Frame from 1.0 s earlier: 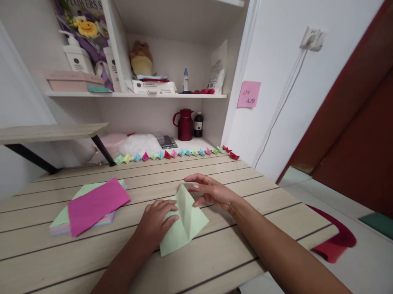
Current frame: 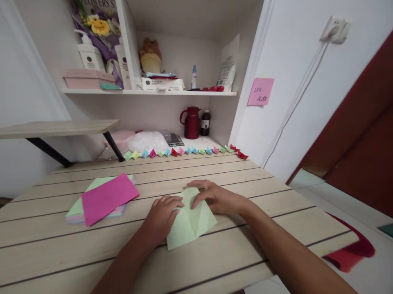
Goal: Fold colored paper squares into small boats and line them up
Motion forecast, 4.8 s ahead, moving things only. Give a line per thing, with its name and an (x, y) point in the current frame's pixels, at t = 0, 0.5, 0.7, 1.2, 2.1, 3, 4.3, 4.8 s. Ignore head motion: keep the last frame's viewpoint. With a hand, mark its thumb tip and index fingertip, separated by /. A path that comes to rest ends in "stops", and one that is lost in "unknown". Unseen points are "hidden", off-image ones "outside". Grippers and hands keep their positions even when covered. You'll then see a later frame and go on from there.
light green paper square: (190, 219) (179, 202) (178, 201) (181, 189) (178, 189) (183, 194) (186, 198) (189, 198)
left hand: (176, 210)/(185, 209) (163, 188)/(171, 189) (161, 186)/(157, 179) (173, 207)/(181, 200) (176, 208)/(178, 199) (177, 211)/(184, 206) (186, 223)/(194, 211) (179, 212)/(191, 210)
right hand: (202, 212)/(194, 210) (194, 198)/(202, 202) (194, 199)/(200, 199) (196, 199)/(197, 196) (191, 200)/(186, 182) (200, 194)/(193, 194) (195, 192)/(199, 192) (196, 196)/(200, 192)

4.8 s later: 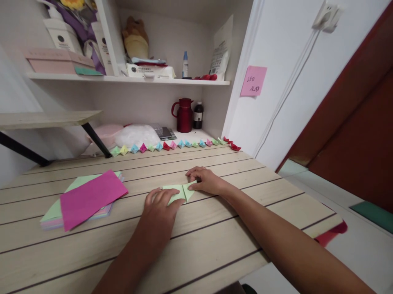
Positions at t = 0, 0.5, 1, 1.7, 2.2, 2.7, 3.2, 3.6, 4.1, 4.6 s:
light green paper square: (181, 193) (181, 192) (179, 192) (180, 189) (176, 191) (188, 196) (188, 200) (183, 192) (172, 187) (167, 183)
left hand: (171, 208)/(184, 204) (169, 213)/(191, 200) (165, 218)/(189, 204) (166, 217)/(189, 203) (171, 220)/(191, 203) (165, 211)/(179, 201) (165, 208)/(178, 200) (169, 204)/(174, 196) (167, 200)/(166, 193) (165, 199)/(163, 193)
right hand: (189, 190)/(193, 186) (189, 190)/(193, 186) (189, 190)/(192, 185) (193, 183)/(195, 163) (184, 186)/(180, 182) (186, 183)/(191, 187) (184, 194)/(178, 186) (192, 185)/(191, 183) (188, 223)/(171, 188) (174, 199)/(172, 199)

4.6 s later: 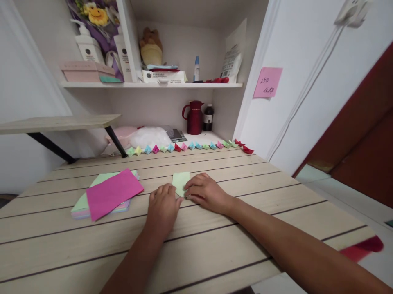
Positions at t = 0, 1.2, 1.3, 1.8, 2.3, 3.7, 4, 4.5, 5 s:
light green paper square: (181, 183) (191, 177) (189, 178) (201, 172) (179, 167) (197, 185) (199, 187) (191, 187) (191, 187)
left hand: (178, 198)/(177, 193) (170, 186)/(173, 184) (169, 183)/(172, 181) (189, 180)/(195, 170) (178, 167)/(178, 169) (189, 194)/(195, 187) (186, 193)/(196, 190) (184, 201)/(194, 191) (175, 207)/(193, 197)
right hand: (188, 198)/(186, 199) (203, 173)/(203, 167) (201, 179)/(203, 175) (207, 167)/(210, 173) (204, 173)/(198, 160) (213, 182)/(201, 176) (209, 187)/(200, 184) (202, 194)/(199, 193) (197, 185)/(202, 185)

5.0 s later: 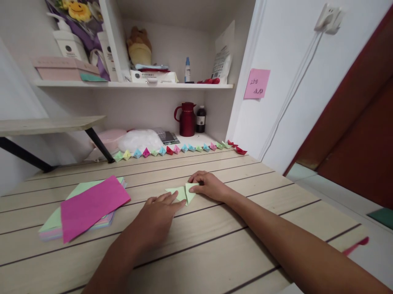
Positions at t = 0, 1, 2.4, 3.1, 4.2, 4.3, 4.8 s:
light green paper square: (184, 193) (182, 192) (186, 191) (183, 177) (182, 183) (186, 185) (188, 187)
left hand: (165, 217)/(186, 204) (168, 213)/(190, 198) (170, 208)/(186, 201) (177, 180)/(177, 180) (173, 182)/(170, 189) (175, 182)/(172, 193) (177, 184)/(174, 195)
right hand: (189, 191)/(195, 191) (192, 186)/(195, 181) (187, 189)/(190, 188) (188, 174)/(191, 177) (196, 170)/(183, 167) (195, 175)/(181, 171) (192, 177)/(184, 169)

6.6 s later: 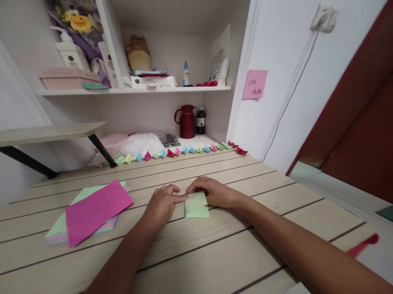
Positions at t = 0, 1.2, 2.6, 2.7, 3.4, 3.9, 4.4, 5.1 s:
light green paper square: (196, 205) (192, 210) (192, 211) (191, 211) (193, 209) (193, 210) stops
left hand: (176, 201)/(189, 199) (187, 217)/(189, 203) (189, 203)/(184, 208) (189, 201)/(182, 207) (187, 216)/(186, 210) (186, 215)/(184, 209) (186, 216)/(187, 207) (193, 236)/(194, 206)
right hand: (202, 199)/(189, 196) (201, 205)/(194, 201) (194, 202)/(194, 204) (194, 210)/(193, 203) (197, 209)/(192, 199) (193, 207)/(195, 203) (194, 206)/(191, 196) (195, 206)/(194, 197)

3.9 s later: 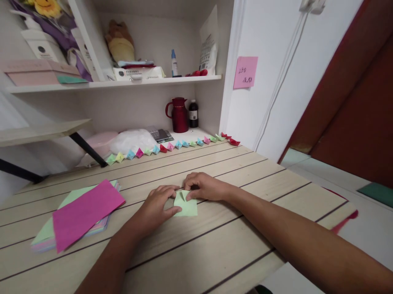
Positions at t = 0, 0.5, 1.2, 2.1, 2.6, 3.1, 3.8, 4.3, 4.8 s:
light green paper square: (186, 204) (186, 207) (188, 207) (186, 208) (186, 208) (185, 206) (185, 210) (184, 211) (175, 199)
left hand: (178, 210)/(176, 205) (179, 211)/(180, 202) (185, 229)/(186, 201) (182, 231)/(186, 206) (179, 224)/(186, 206) (173, 211)/(185, 207) (176, 211)/(185, 210) (171, 210)/(171, 198) (170, 199)/(166, 186)
right hand: (186, 201)/(188, 197) (187, 200)/(184, 191) (188, 200)/(187, 191) (190, 203)/(182, 191) (195, 202)/(184, 189) (184, 201)/(180, 187) (184, 203)/(185, 196) (185, 206)/(184, 198) (178, 188)/(184, 185)

